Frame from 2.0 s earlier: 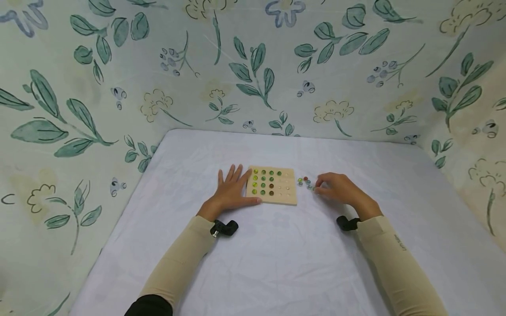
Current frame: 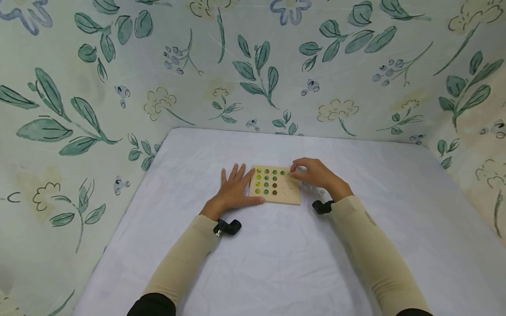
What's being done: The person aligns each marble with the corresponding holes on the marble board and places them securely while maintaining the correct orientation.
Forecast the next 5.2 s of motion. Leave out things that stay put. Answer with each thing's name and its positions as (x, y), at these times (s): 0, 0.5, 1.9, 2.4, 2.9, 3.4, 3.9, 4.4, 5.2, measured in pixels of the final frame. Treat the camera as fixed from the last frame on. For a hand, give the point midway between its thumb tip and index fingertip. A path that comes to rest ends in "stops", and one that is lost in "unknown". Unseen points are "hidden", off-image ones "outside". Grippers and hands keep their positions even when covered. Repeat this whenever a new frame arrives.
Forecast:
right hand: (295, 175) (291, 176) (288, 179) (288, 178) (292, 178) (305, 177) (311, 178) (319, 179) (320, 182)

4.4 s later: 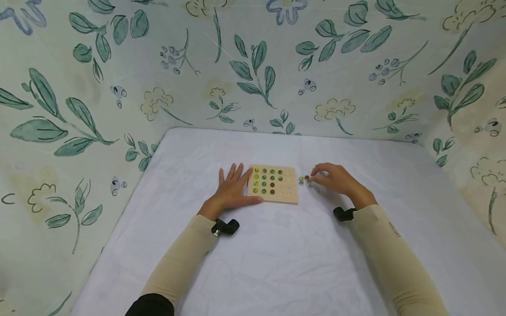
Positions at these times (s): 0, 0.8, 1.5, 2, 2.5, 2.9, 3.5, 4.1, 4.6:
dark green glass marble: (309, 181) (309, 181) (310, 181) (309, 180) (310, 180) (310, 180) (306, 176) (295, 177) (286, 181)
right hand: (316, 179) (317, 181) (315, 181) (315, 182) (315, 182) (315, 182) (312, 178) (300, 180) (292, 183)

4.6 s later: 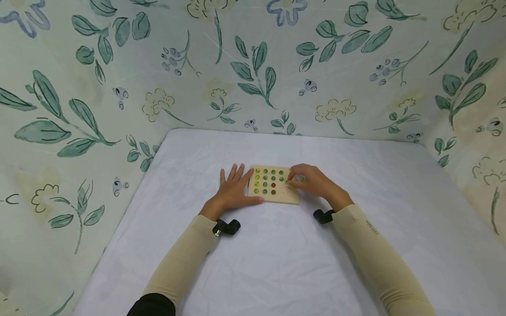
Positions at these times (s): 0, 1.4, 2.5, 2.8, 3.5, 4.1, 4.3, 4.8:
right hand: (293, 184) (288, 186) (291, 183) (297, 174) (304, 172) (309, 176) stops

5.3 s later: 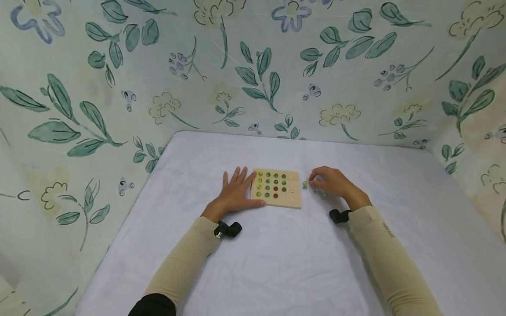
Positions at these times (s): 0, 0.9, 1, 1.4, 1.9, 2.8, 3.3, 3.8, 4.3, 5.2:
red glass marble: (310, 181) (311, 182) (311, 182) (310, 181) (307, 180) (297, 185) (289, 190) (287, 193) stops
right hand: (316, 182) (317, 183) (317, 183) (316, 182) (313, 182) (301, 187) (295, 192) (291, 196) stops

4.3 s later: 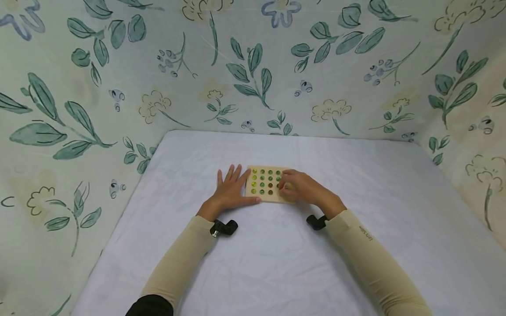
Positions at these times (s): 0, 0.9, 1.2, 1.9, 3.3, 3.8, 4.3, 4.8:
right hand: (285, 192) (284, 193) (284, 192) (301, 185) (322, 192) stops

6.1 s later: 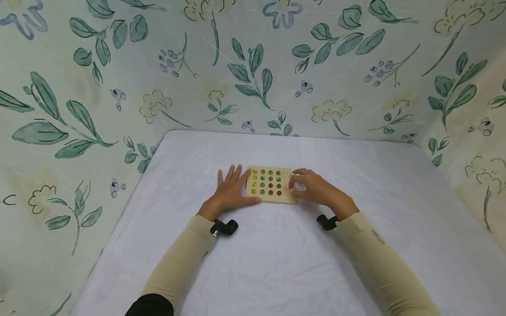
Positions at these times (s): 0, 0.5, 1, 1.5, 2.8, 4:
right hand: (295, 193) (293, 196) (292, 196) (297, 193) (315, 187) (315, 191)

